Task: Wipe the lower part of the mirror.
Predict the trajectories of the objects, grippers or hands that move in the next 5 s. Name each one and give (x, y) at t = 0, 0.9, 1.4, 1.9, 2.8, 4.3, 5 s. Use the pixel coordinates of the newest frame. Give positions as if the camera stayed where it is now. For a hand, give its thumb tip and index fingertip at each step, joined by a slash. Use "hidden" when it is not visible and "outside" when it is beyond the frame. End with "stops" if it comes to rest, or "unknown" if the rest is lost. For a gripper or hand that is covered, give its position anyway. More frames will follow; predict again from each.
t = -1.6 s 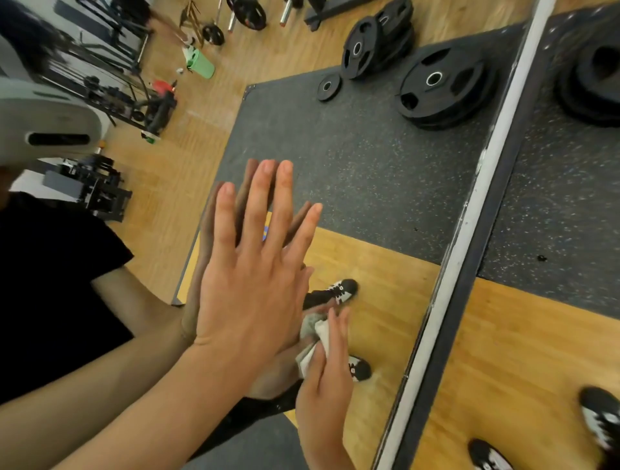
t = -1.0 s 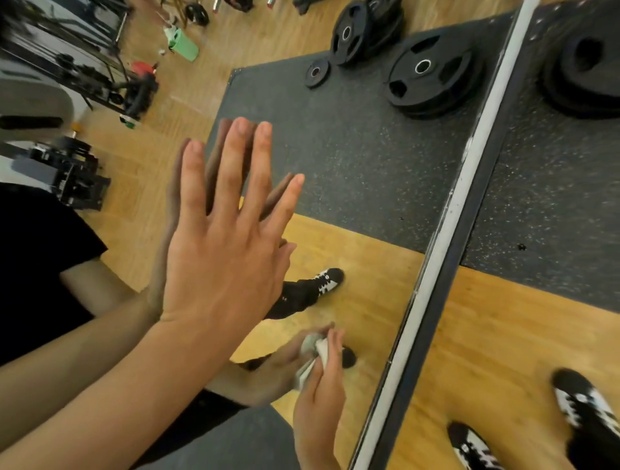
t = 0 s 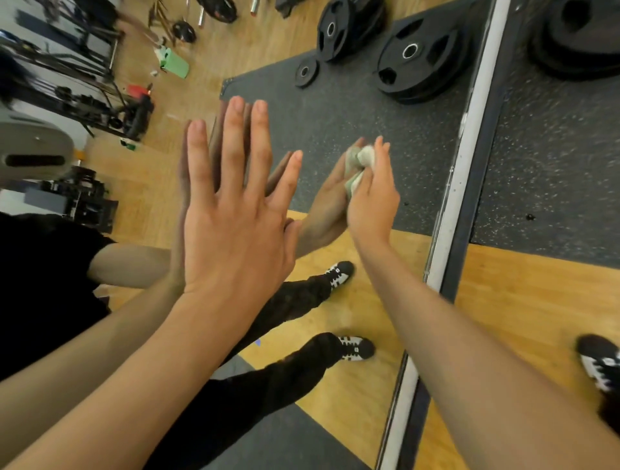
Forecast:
white folded wiping cloth: (363, 167) (336, 279) (322, 255) (321, 299) (267, 368) (298, 410) (313, 332)
left hand: (309, 213)/(306, 136) (310, 215)/(302, 136) (314, 218)/(302, 144) (250, 394)/(243, 336) (246, 423)/(227, 366) (238, 420)/(229, 360) (233, 421)/(227, 362)
right hand: (370, 173)/(379, 139) (346, 280)/(350, 244) (333, 255)/(336, 216) (332, 302)/(334, 266) (278, 370)/(279, 333) (307, 406)/(317, 374) (325, 336)/(330, 302)

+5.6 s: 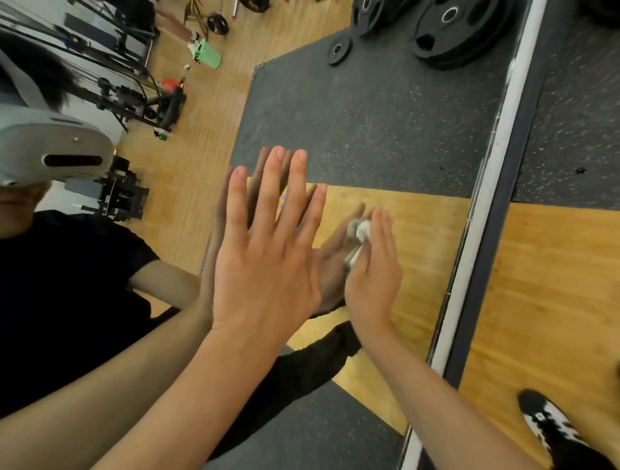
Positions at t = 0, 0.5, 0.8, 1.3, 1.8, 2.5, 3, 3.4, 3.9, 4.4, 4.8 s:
white folded wiping cloth: (361, 239) (343, 320) (374, 187) (389, 193) (349, 318) (333, 350) (339, 305) (319, 405) outside outside (329, 325)
left hand: (326, 236)/(325, 164) (328, 239)/(331, 170) (326, 237)/(335, 169) (327, 240)/(332, 169) (336, 274)/(327, 230) outside/(233, 422) outside/(236, 432) (256, 468)/(235, 424) outside/(235, 422) outside/(236, 422) outside/(236, 425)
right hand: (369, 241)/(381, 207) (353, 317)/(354, 277) (382, 193)/(389, 160) (395, 191)/(403, 163) (357, 320)/(360, 282) (339, 360)/(344, 328) (345, 316)/(350, 281) (323, 407)/(331, 372) outside/(304, 448) outside/(289, 441) (330, 339)/(340, 303)

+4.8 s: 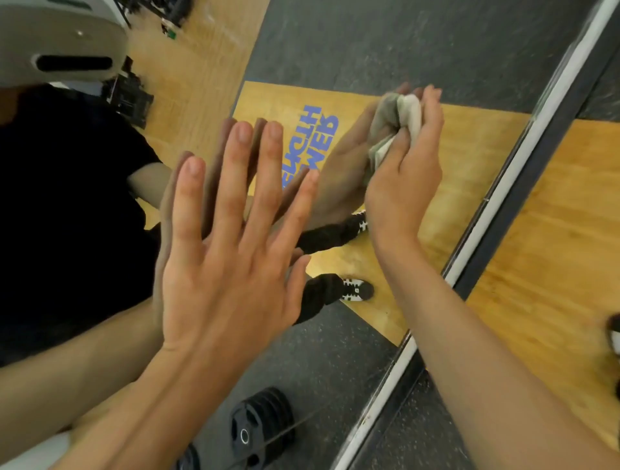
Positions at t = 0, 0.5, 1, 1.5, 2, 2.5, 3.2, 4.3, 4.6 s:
white folded wiping cloth: (405, 121) (418, 142) (381, 224) (357, 275) (352, 252) (432, 135) (387, 197) (344, 274) (345, 273)
left hand: (299, 245)/(305, 156) (300, 244)/(304, 159) (302, 245)/(304, 159) (301, 243)/(301, 162) (294, 245)/(298, 164) (296, 245)/(301, 159) (296, 243)/(299, 156) (304, 296)/(301, 244) (237, 443)/(232, 380)
right hand: (404, 137)/(428, 89) (426, 148)/(445, 108) (384, 230)/(401, 191) (360, 278)/(381, 241) (362, 260)/(373, 222) (433, 151)/(455, 112) (391, 206)/(410, 172) (351, 279)/(363, 243) (350, 282)/(363, 247)

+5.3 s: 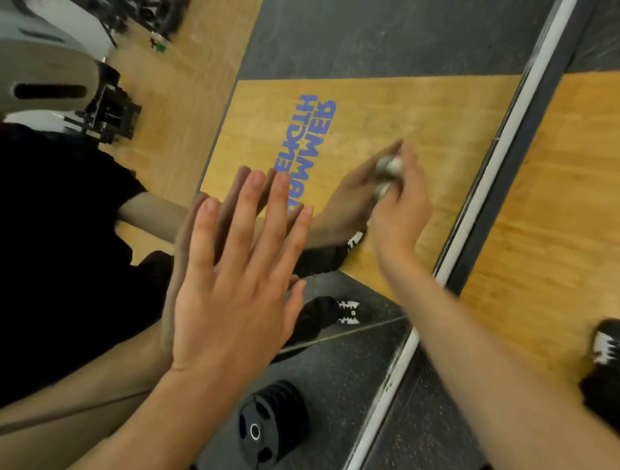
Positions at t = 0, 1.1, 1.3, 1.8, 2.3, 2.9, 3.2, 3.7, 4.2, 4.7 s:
white folded wiping cloth: (391, 173) (337, 325) (365, 256) (338, 339) (340, 252) (310, 317) (378, 229) (350, 310) (379, 242) (407, 293)
left hand: (292, 269)/(298, 195) (300, 275)/(302, 196) (294, 287)/(299, 212) (306, 293)/(309, 215) (296, 267)/(301, 197) (299, 263)/(304, 196) (295, 260)/(304, 194) (309, 261)/(297, 191) (296, 246)/(290, 173) (372, 333)/(363, 299)
right hand: (397, 183)/(407, 144) (343, 332)/(359, 302) (369, 265)/(382, 232) (345, 344)/(362, 313) (349, 266)/(362, 228) (315, 324)/(327, 284) (380, 235)/(398, 199) (352, 310)/(367, 275) (385, 238)/(385, 196) (411, 278)/(384, 284)

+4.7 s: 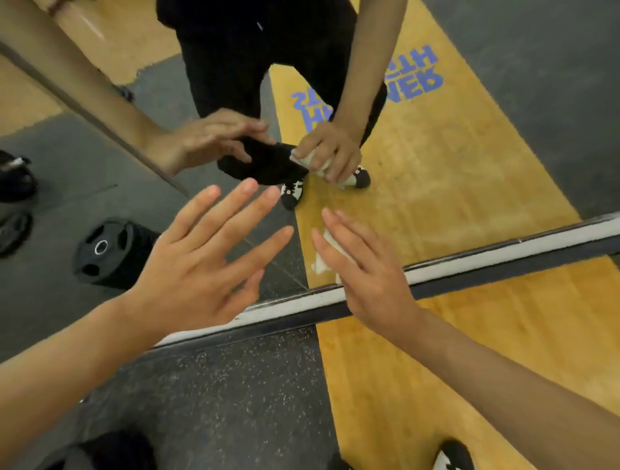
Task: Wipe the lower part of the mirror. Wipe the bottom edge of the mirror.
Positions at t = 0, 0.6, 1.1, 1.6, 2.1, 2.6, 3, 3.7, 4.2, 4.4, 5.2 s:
white folded wiping cloth: (326, 255) (304, 237) (306, 254) (282, 242) (280, 245) (273, 247) (292, 251) (290, 268) (307, 286) (292, 270) (316, 289)
left hand: (257, 251)/(283, 210) (270, 237)/(262, 210) (268, 238)/(251, 211) (251, 239)/(211, 208) (258, 253)/(212, 211) (260, 259)/(213, 209) (257, 253)/(225, 216) (255, 239)/(233, 216) (255, 241)/(234, 215) (256, 240)/(235, 216) (253, 238)/(230, 216)
right hand: (345, 247)/(317, 224) (304, 234)/(290, 235) (311, 248)/(293, 248) (286, 237)/(271, 236) (278, 242)/(264, 241) (273, 252)/(267, 229) (297, 250)/(280, 252) (291, 267)/(280, 266) (311, 286)/(296, 286) (298, 268)/(286, 269) (318, 286)/(306, 287)

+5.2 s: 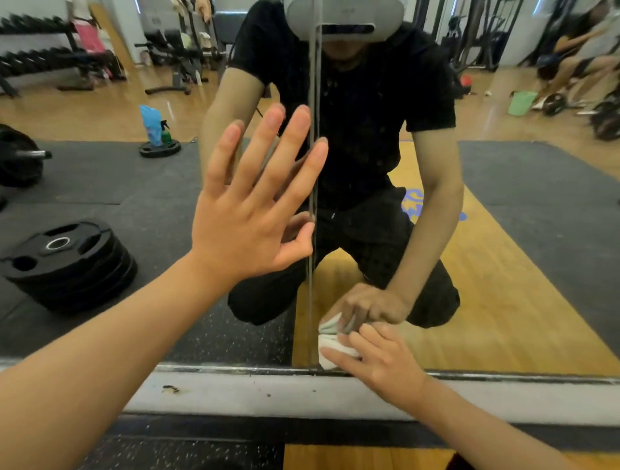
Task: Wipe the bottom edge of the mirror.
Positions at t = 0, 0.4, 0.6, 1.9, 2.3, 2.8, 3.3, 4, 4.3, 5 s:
white folded wiping cloth: (337, 351) (381, 143) (354, 248) (371, 190) (375, 176) (411, 77) (423, 104) (479, 132) (479, 131) (463, 145)
left hand: (304, 202)/(306, 126) (304, 203)/(310, 127) (306, 205)/(311, 129) (308, 206)/(307, 133) (307, 205)/(306, 133) (304, 203)/(303, 135) (305, 207)/(310, 133) (388, 195)/(361, 107) (368, 197)/(343, 111) (348, 183)/(341, 83)
right hand: (341, 347)/(324, 341) (412, 140)/(389, 118) (368, 237)/(351, 230) (396, 178)/(371, 154) (403, 168)/(387, 140) (417, 91)/(410, 50) (423, 112)/(407, 80) (495, 148)/(464, 125) (493, 153)/(466, 122) (499, 135)/(448, 120)

